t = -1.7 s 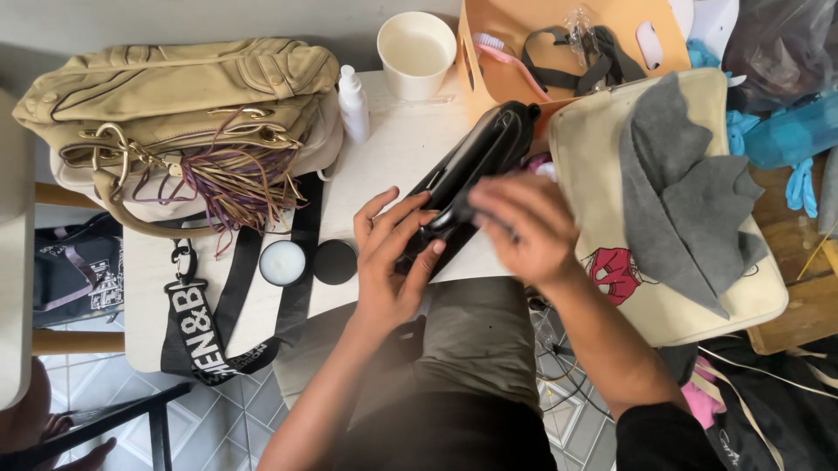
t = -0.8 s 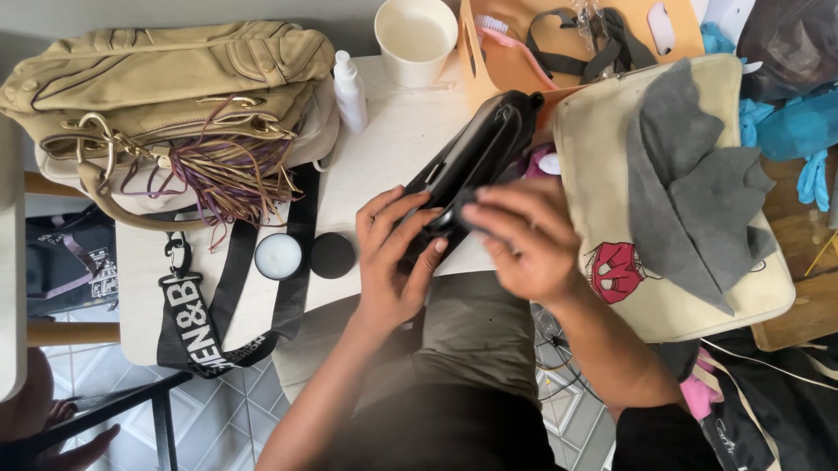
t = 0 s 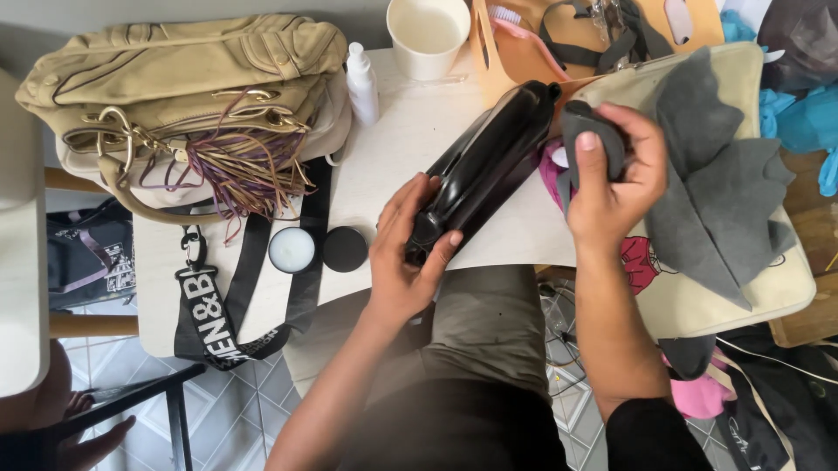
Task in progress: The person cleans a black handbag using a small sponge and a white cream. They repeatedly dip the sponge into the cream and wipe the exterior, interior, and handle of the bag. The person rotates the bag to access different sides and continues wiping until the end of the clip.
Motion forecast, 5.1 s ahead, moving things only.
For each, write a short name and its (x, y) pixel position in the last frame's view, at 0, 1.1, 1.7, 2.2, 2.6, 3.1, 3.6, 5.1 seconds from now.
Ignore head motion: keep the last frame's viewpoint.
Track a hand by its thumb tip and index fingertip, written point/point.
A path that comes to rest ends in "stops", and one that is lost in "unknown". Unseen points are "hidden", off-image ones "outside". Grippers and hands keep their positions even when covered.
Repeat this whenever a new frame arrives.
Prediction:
black leather handbag: (482, 167) (481, 164) (478, 162) (487, 172) (486, 173) (484, 171) (483, 171) (459, 171)
round dark gray sponge: (592, 141) (511, 178) (494, 250) (470, 260) (461, 275) (486, 268) (451, 254) (519, 141)
left hand: (460, 234)/(427, 184) (444, 245)/(428, 183) (442, 245)/(434, 189) (444, 249)/(458, 202) (449, 248)/(454, 204) (445, 247)/(446, 195) (439, 247)/(438, 194) (428, 229)/(407, 175)
right hand: (593, 131)/(605, 109) (504, 193)/(498, 167) (487, 265)/(476, 238) (472, 278)/(451, 251) (467, 289)/(446, 268) (486, 277)/(466, 258) (454, 266)/(435, 245) (508, 156)/(508, 129)

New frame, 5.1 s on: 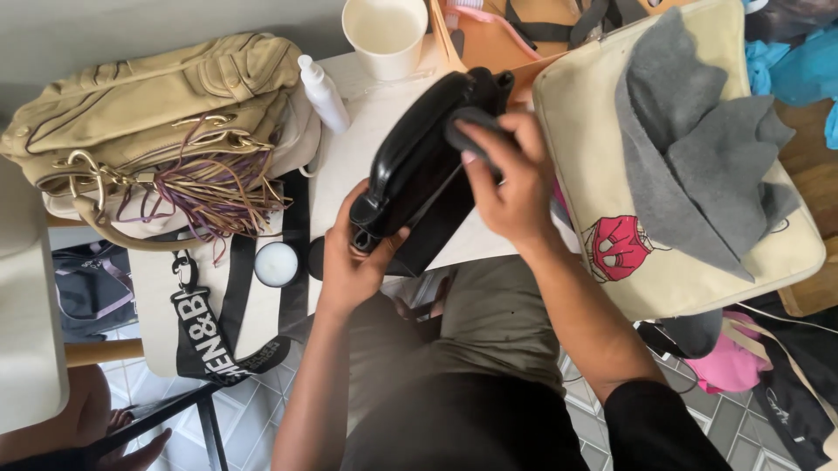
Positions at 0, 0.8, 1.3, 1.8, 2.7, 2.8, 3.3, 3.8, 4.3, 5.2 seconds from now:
black leather handbag: (426, 170) (456, 175) (460, 181) (479, 201) (430, 191) (416, 177) (429, 172) (434, 175) (448, 181) (443, 200)
round dark gray sponge: (477, 135) (449, 218) (498, 245) (561, 240) (528, 21) (558, 98) (427, 216) (433, 226) (451, 228) (436, 251)
left hand: (402, 231)/(373, 181) (420, 246)/(406, 194) (435, 259)/(429, 220) (566, 355)/(509, 278) (383, 220)/(372, 206) (377, 213)/(366, 205) (405, 241)/(367, 207) (413, 239)/(388, 226) (430, 256)/(404, 252) (422, 260)/(398, 252)
right hand: (468, 151)/(463, 124) (443, 231)/(434, 210) (504, 225)/(481, 212) (503, 255)/(502, 236) (494, 47)/outside (545, 116)/(539, 53) (410, 233)/(410, 188) (422, 225)/(416, 210) (430, 227)/(430, 214) (428, 256)/(419, 241)

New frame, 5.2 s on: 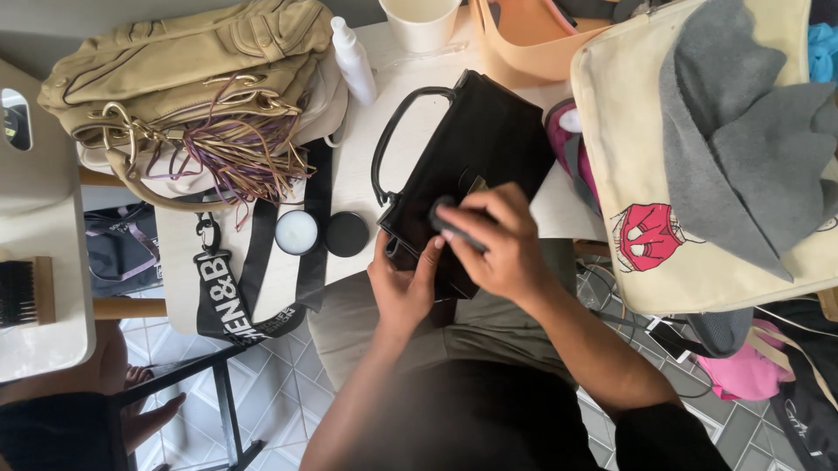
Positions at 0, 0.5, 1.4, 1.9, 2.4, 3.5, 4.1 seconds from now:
black leather handbag: (469, 173) (469, 207) (483, 196) (479, 224) (464, 186) (468, 189) (468, 199)
round dark gray sponge: (458, 224) (499, 220) (418, 232) (471, 145) (444, 200) (416, 212) (444, 159)
left hand: (443, 234)/(419, 223) (439, 276)/(423, 253) (436, 275)/(426, 260) (441, 282)/(426, 284) (416, 240)/(408, 227) (416, 247)/(407, 231) (428, 259)/(418, 242)
right hand: (449, 229)/(441, 213) (493, 224)/(480, 203) (417, 250)/(397, 230) (460, 153)/(454, 136) (437, 233)/(418, 206) (417, 236)/(394, 219) (449, 196)/(421, 156)

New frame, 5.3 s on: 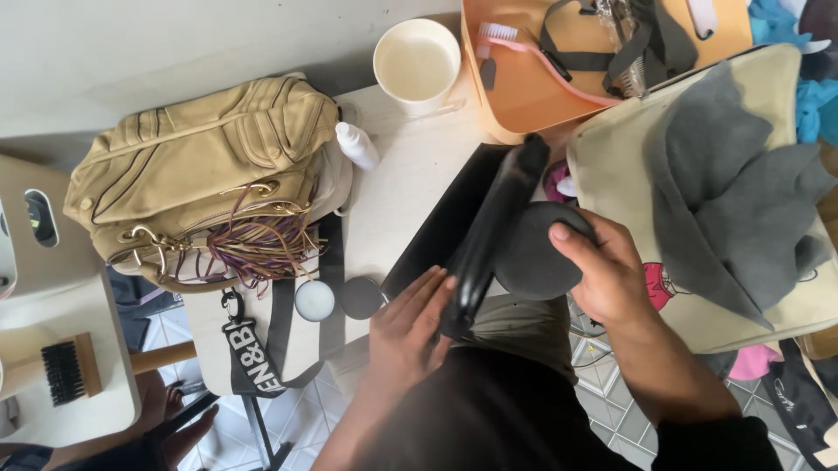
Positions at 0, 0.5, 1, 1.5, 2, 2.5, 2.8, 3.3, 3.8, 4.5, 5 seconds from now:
black leather handbag: (471, 235) (489, 240) (474, 225) (449, 209) (447, 208) (456, 219) stops
round dark gray sponge: (540, 250) (545, 310) (587, 244) (430, 298) (444, 302) (469, 292) (486, 275) (476, 291) (527, 242) (514, 272) (378, 287)
round black tin lid: (360, 297) (360, 297) (360, 297) (360, 297) (360, 297) (360, 297) (360, 297) (374, 298) (371, 333) (284, 327) (284, 323)
left hand: (459, 316)/(459, 279) (464, 320)/(485, 291) (445, 297)/(436, 265) (398, 288)/(372, 234) (385, 244)/(369, 218) (379, 215)/(359, 191) (377, 318)/(341, 275) (384, 319)/(365, 278) (386, 347)/(374, 311) (321, 329)/(273, 289) (324, 316)/(291, 277)
right hand: (560, 238)/(546, 232) (549, 302)/(538, 302) (600, 263)/(607, 232) (440, 307)/(414, 300) (453, 319)/(426, 305) (478, 301)/(462, 278) (503, 283)/(491, 260) (492, 288)/(471, 269) (542, 242)/(536, 219) (524, 286)/(542, 270) (373, 299)/(386, 275)

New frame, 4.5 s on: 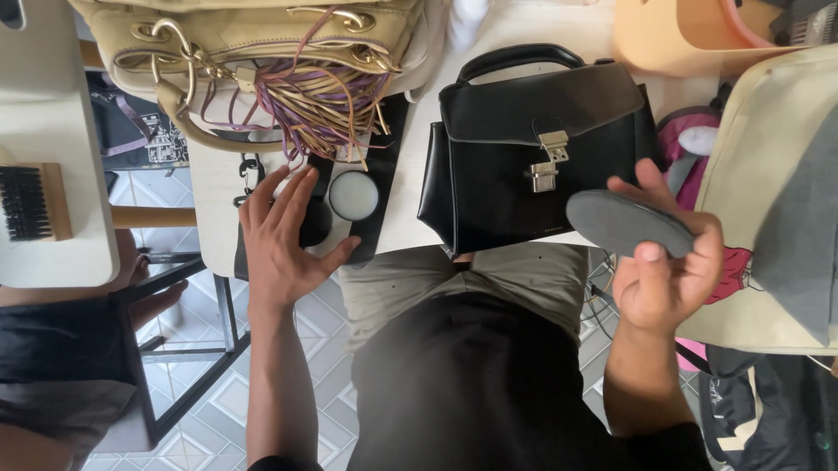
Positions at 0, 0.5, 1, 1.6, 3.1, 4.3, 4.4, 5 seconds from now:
round dark gray sponge: (628, 224) (482, 199) (354, 190) (368, 199) (664, 227) (652, 287) (660, 294) (698, 308)
left hand: (359, 234)/(314, 172) (365, 220)/(335, 164) (367, 223)/(337, 173) (366, 220)/(340, 173) (401, 226)/(395, 203) (618, 245)/(620, 163) (638, 253)/(646, 173) (680, 153)/(657, 74)
right hand: (646, 243)/(662, 230) (487, 212)/(486, 189) (363, 193)/(361, 196) (351, 198)/(351, 196) (697, 209)/(658, 200) (676, 287)/(645, 264) (684, 293)/(652, 272) (731, 310)/(696, 285)

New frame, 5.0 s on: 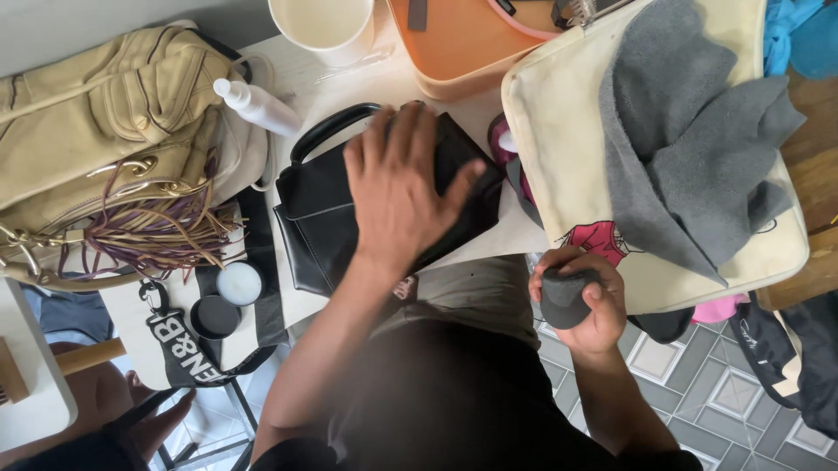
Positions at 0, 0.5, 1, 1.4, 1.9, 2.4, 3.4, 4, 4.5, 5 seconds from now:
black leather handbag: (389, 203) (391, 210) (378, 200) (366, 200) (363, 202) (378, 231) (419, 281) (372, 303) (363, 293) (339, 287)
round dark gray sponge: (568, 296) (511, 294) (481, 302) (460, 235) (465, 237) (466, 304) (557, 397) (530, 435) hidden hidden
left hand: (481, 167)/(431, 111) (471, 157)/(406, 143) (418, 128)/(420, 139) (367, 132)/(376, 159) (427, 156)/(383, 140) (451, 179)/(385, 219) (426, 312)/(380, 346) (352, 337)/(356, 349) (295, 327)/(299, 343) (328, 293)/(283, 314)
right hand: (593, 290)/(562, 273) (522, 287)/(503, 258) (481, 292)/(475, 285) (455, 222)/(455, 217) (464, 222)/(460, 221) (470, 303)/(462, 289) (560, 429)/(540, 401) (547, 454)/(592, 445) (548, 367)/(595, 379) (527, 341)/(533, 335)

